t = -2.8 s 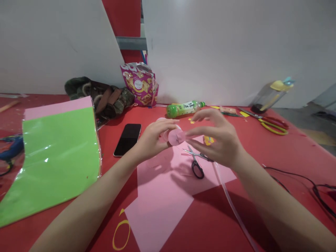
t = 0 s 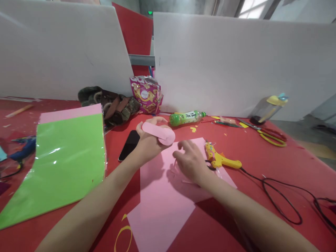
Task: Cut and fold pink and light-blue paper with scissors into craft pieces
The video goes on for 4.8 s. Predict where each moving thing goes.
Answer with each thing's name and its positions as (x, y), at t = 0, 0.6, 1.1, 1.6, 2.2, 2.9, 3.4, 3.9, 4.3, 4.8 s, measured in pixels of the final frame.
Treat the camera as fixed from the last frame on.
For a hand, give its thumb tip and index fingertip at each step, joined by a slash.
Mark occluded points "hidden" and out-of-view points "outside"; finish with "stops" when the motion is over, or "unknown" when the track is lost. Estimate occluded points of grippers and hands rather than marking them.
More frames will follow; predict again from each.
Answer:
pink paper-wrapped bottle with propeller: (159, 132) (167, 141) (169, 146) (171, 148) (171, 147) (171, 147) (171, 147) (170, 147) (170, 147) (169, 145)
left hand: (170, 139)/(171, 136) (177, 144)/(178, 141) (178, 146)/(178, 145) (179, 148)/(179, 146) (179, 148)/(179, 147) (180, 148)/(179, 147) (180, 148)/(178, 147) (180, 148)/(178, 147) (181, 147)/(178, 147) (180, 145)/(179, 143)
right hand: (179, 153)/(175, 157) (203, 148)/(197, 143) (192, 149)/(194, 151) (189, 152)/(192, 156) (189, 152)/(192, 154) (190, 151)/(192, 153) (189, 151)/(190, 152) (187, 149)/(192, 151) (186, 145)/(191, 148) (188, 157)/(181, 158)

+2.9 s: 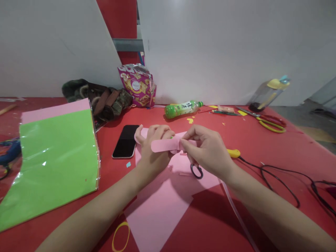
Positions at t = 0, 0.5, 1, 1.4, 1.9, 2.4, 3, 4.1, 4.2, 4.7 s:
pink paper-wrapped bottle with propeller: (164, 141) (164, 141) (164, 140) (164, 140) (161, 138) (162, 138) (162, 138) (169, 148) stops
left hand: (175, 140)/(174, 140) (175, 140)/(173, 140) (175, 140)/(173, 139) (176, 139)/(173, 139) (174, 137)/(173, 135) (174, 138)/(174, 137) (173, 138)/(174, 136) (182, 158)/(180, 155) (181, 157)/(181, 155) (182, 158)/(182, 154)
right hand: (184, 143)/(187, 145) (183, 143)/(185, 145) (181, 141)/(187, 143) (179, 137)/(186, 140) (182, 150)/(174, 151) (182, 150)/(172, 153) (178, 151)/(172, 155) (179, 155)/(181, 153) stops

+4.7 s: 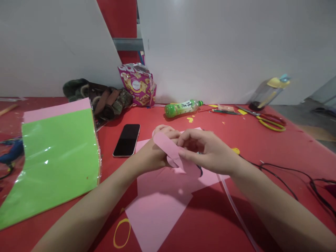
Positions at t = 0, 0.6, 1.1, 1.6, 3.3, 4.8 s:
pink paper-wrapped bottle with propeller: (169, 146) (167, 141) (167, 142) (167, 141) (165, 134) (160, 130)
left hand: (182, 156)/(182, 152) (183, 148)/(180, 145) (187, 148)/(181, 145) (186, 147)/(181, 142) unknown
right hand: (180, 152)/(180, 150) (179, 146)/(179, 140) (178, 148)/(182, 141) (179, 148)/(182, 140) (167, 164)/(163, 146) (170, 160)/(170, 138)

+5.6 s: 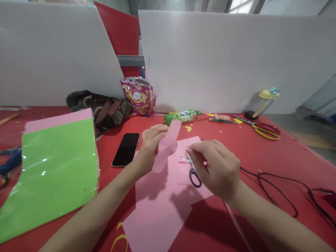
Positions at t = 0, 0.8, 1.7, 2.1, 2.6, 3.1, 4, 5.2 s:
pink paper-wrapped bottle with propeller: (164, 141) (178, 140) (162, 139) (164, 146) stops
small black-handled scissors: (193, 170) (193, 170) (194, 170) (196, 173) (203, 169) (203, 171) (209, 171) (207, 165)
small pink paper sheet: (153, 228) (153, 228) (153, 228) (154, 240) (161, 236) (177, 223) (177, 203) hidden
large pink paper sheet: (173, 177) (173, 177) (173, 177) (173, 177) (173, 177) (173, 177) (173, 177) (179, 162)
left hand: (170, 144)/(173, 141) (179, 159)/(188, 160) (164, 156)/(172, 158) (174, 201)/(185, 195) (181, 233)/(184, 209) (181, 190)/(186, 186) (166, 218)/(181, 195) (160, 186)/(167, 185)
right hand: (190, 152)/(188, 155) (185, 154)/(176, 136) (196, 175)/(193, 170) (196, 177)/(196, 173) (205, 172)/(206, 163) (203, 174)/(202, 170) (198, 190)/(197, 189) (185, 203)/(179, 187)

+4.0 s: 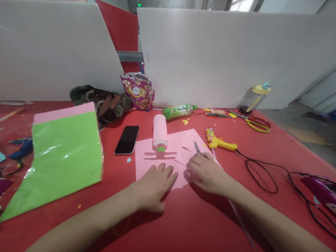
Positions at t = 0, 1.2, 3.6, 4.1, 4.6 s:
small black-handled scissors: (198, 153) (194, 136) stops
large pink paper sheet: (173, 158) (174, 147) (174, 132) stops
light-blue paper sheet: hidden (170, 174) (162, 193) (182, 145) (182, 145)
light-blue paper sheet: hidden hidden (274, 123) (188, 164) (165, 182)
left hand: (163, 193)/(176, 176) (157, 169)/(164, 169) (159, 159)/(156, 159) (160, 141)/(165, 145) (159, 151)/(163, 138)
right hand: (190, 171)/(190, 171) (179, 182)/(174, 170) (314, 116)/(305, 117) (187, 189)/(181, 186) (183, 216)/(187, 218)

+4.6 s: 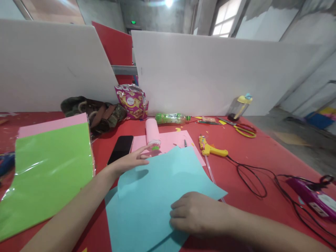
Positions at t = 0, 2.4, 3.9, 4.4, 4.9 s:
light-blue paper sheet: (160, 193) (169, 199) (172, 203) stops
left hand: (153, 161)/(157, 147) (148, 173)/(162, 170) (140, 171)/(136, 165) (141, 164)/(136, 157) (124, 161)/(126, 158)
right hand: (178, 228)/(182, 229) (179, 127)/(178, 124) (191, 174)/(185, 176) (190, 176)/(185, 179) (190, 177)/(185, 180)

